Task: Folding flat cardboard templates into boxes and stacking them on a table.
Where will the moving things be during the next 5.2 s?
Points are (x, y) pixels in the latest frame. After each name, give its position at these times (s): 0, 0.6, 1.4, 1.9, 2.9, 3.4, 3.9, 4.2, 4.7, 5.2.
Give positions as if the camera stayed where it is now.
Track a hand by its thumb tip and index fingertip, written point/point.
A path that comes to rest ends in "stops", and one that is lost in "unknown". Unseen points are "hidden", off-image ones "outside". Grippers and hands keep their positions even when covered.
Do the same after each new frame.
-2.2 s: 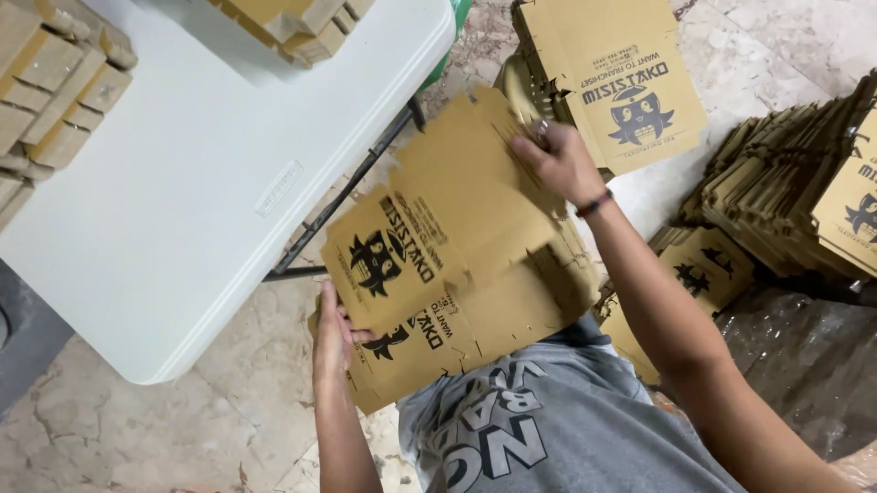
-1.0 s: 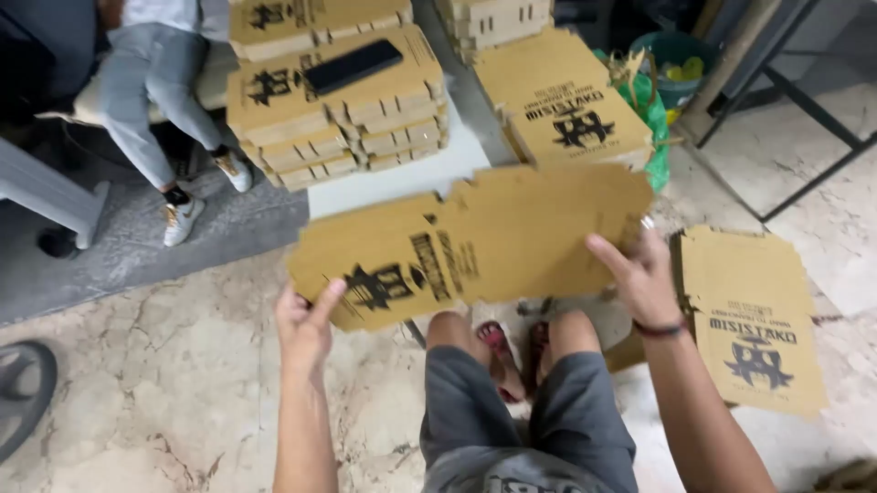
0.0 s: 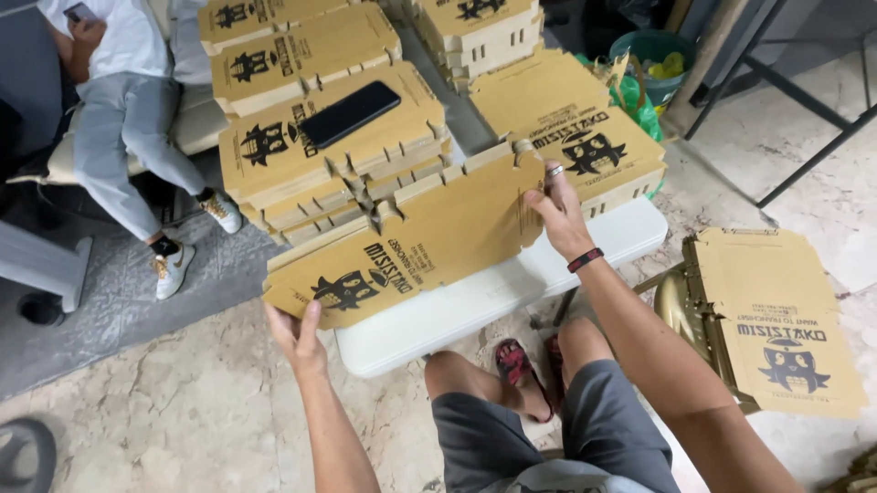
stack of printed cardboard box templates: (408, 240) (404, 238) (407, 244) (406, 242) (417, 242) (449, 245) (583, 84) (594, 113) (595, 114) (587, 117)
left hand: (332, 293)/(287, 264) (325, 315)/(281, 294) (326, 319)/(286, 305) (329, 321)/(285, 308) (331, 327)/(302, 306) (321, 307)/(290, 268) outside (568, 25)/outside (605, 218)/(546, 169) (582, 216)/(537, 176)
right hand: (521, 191)/(520, 162) (526, 191)/(520, 165) (534, 201)/(533, 164) (533, 204)/(531, 171) (539, 197)/(541, 189) (604, 240)/(619, 254) (658, 215)/(662, 225) (638, 187)/(649, 192) (647, 172)/(641, 186) (661, 169)/(679, 168)

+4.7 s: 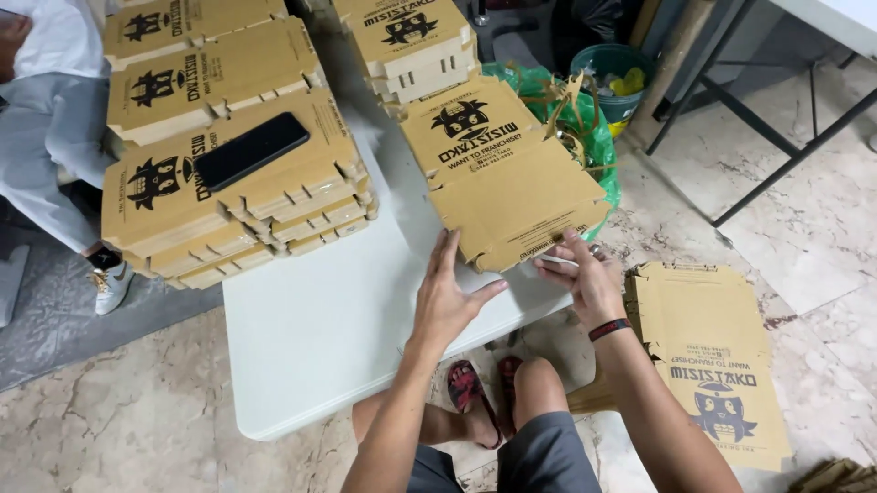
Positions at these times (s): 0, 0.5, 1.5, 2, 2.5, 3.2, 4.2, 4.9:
left hand: (508, 287)/(453, 227) (495, 274)/(451, 228) (454, 217)/(442, 205) (459, 207)/(439, 206) (480, 239)/(425, 211) (497, 255)/(442, 209) (481, 268)/(434, 228) (675, 445)/(653, 407)
right hand: (562, 231)/(560, 242) (580, 226)/(603, 220) (591, 219)/(608, 210) (582, 206)/(598, 199) (587, 203)/(599, 201) (586, 205)/(590, 199) (613, 214)/(629, 195) (760, 414)/(778, 426)

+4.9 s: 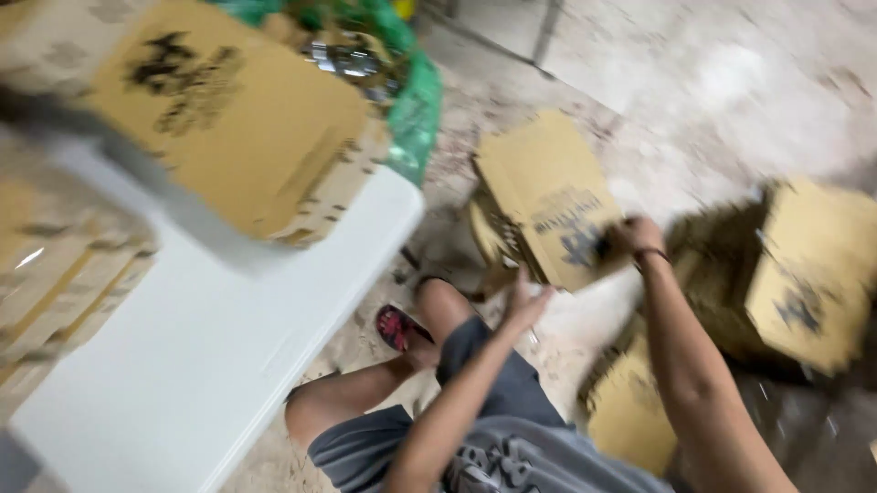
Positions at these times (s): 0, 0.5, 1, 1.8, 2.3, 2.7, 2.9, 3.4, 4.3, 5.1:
stack of printed cardboard box templates: (551, 199) (543, 202) (547, 199) (558, 199) (516, 291) (425, 425) (403, 442) (381, 433) outside outside
left hand: (554, 289)/(529, 265) (582, 265)/(541, 255) (578, 267)/(537, 252) (542, 259)/(511, 248) (462, 342)/(473, 307) (364, 458)/(362, 443) (359, 460)/(360, 450) (330, 479)/(306, 477) outside outside
right hand: (608, 223)/(624, 223) (604, 225)/(622, 227) (601, 229)/(623, 222) (612, 211)/(611, 212) (545, 283)/(547, 290) outside (474, 360)/(473, 350) (465, 330)/(458, 298) (452, 402)/(467, 380) (343, 405)/(375, 420)

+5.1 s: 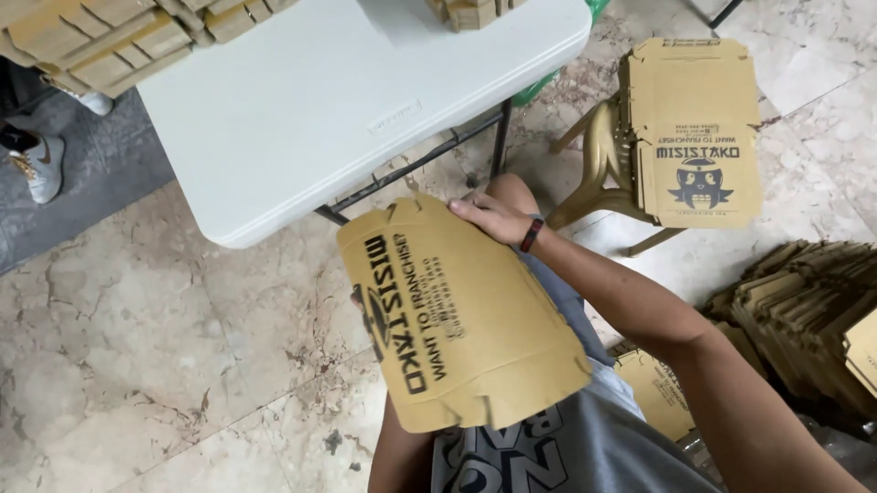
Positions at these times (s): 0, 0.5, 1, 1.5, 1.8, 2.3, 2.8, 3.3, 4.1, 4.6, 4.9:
stack of printed cardboard box templates: (452, 315) (456, 301) (458, 315) (463, 307) (458, 302) (458, 302) (465, 308) (473, 315) (467, 306) stops
left hand: (373, 316)/(395, 293) (361, 320)/(362, 310) (432, 226)/(445, 263) (439, 236)/(434, 278) (434, 239)/(445, 275) (432, 240)/(442, 273) (410, 248)/(429, 268) (378, 258)/(406, 295) stops
right hand: (443, 201)/(458, 238) (439, 252)/(475, 228) (443, 273)/(470, 257) (562, 233)/(552, 225) (526, 247)/(524, 236) (529, 233)/(524, 236) (604, 180)/(582, 160) (549, 301)/(536, 303) (545, 285)/(511, 262) (540, 297)/(514, 265) (533, 266)/(507, 240)

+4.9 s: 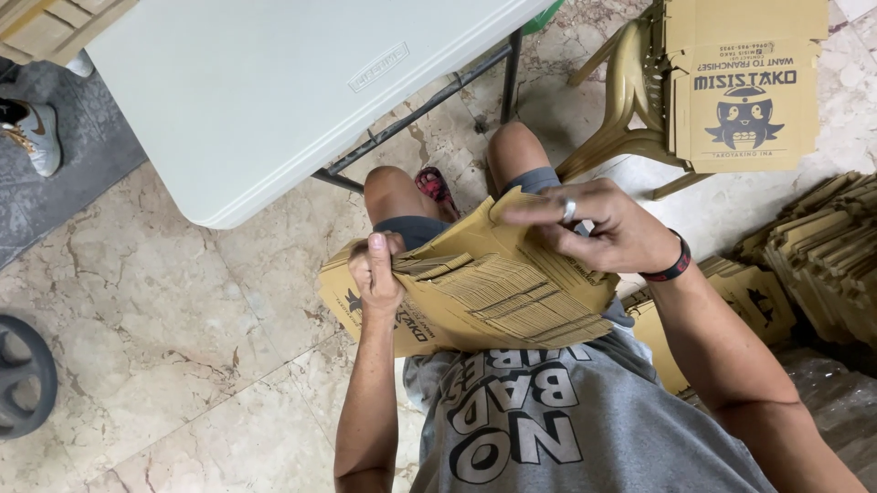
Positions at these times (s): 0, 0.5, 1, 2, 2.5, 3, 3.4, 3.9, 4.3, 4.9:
stack of printed cardboard box templates: (466, 281) (464, 284) (461, 287) (460, 284) (463, 285) (461, 283) (452, 282) stops
right hand: (540, 238)/(508, 210) (538, 282)/(508, 243) (532, 259)/(500, 243) (525, 249)/(496, 229) (523, 291)/(494, 243) (509, 248)/(479, 230) (516, 292)/(488, 229) (508, 252)/(486, 219) (507, 305)/(475, 240) (499, 255)/(475, 225)

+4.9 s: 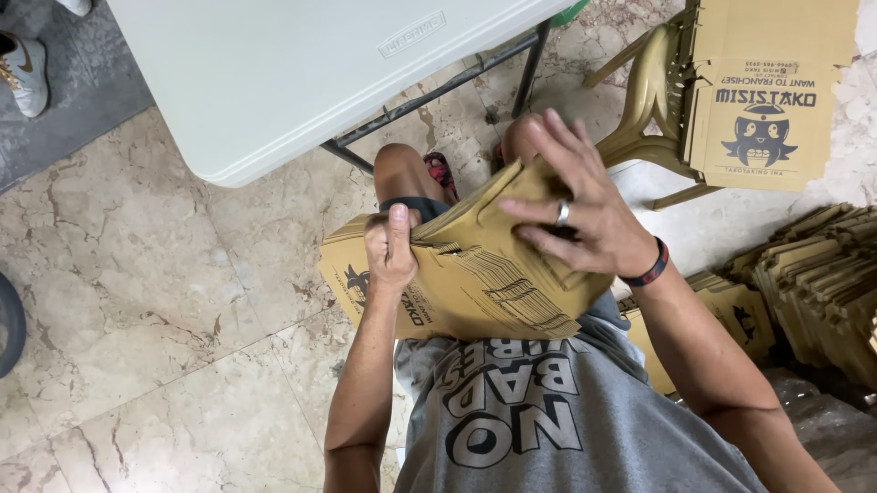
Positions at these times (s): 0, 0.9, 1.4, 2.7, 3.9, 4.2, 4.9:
stack of printed cardboard box templates: (463, 263) (462, 264) (456, 268) (454, 268) (452, 269) (468, 265) (575, 212)
left hand: (401, 212)/(402, 251) (401, 212)/(409, 249) (402, 211)/(422, 237) (404, 210)/(410, 248) (414, 198)/(427, 235) (489, 146)/(471, 180) (401, 239)/(419, 224)
right hand: (520, 240)/(501, 206) (509, 253)/(493, 219) (505, 296)/(482, 230) (500, 243)/(477, 211) (498, 233)/(484, 229) (531, 219)/(542, 202) (615, 256)/(522, 263)

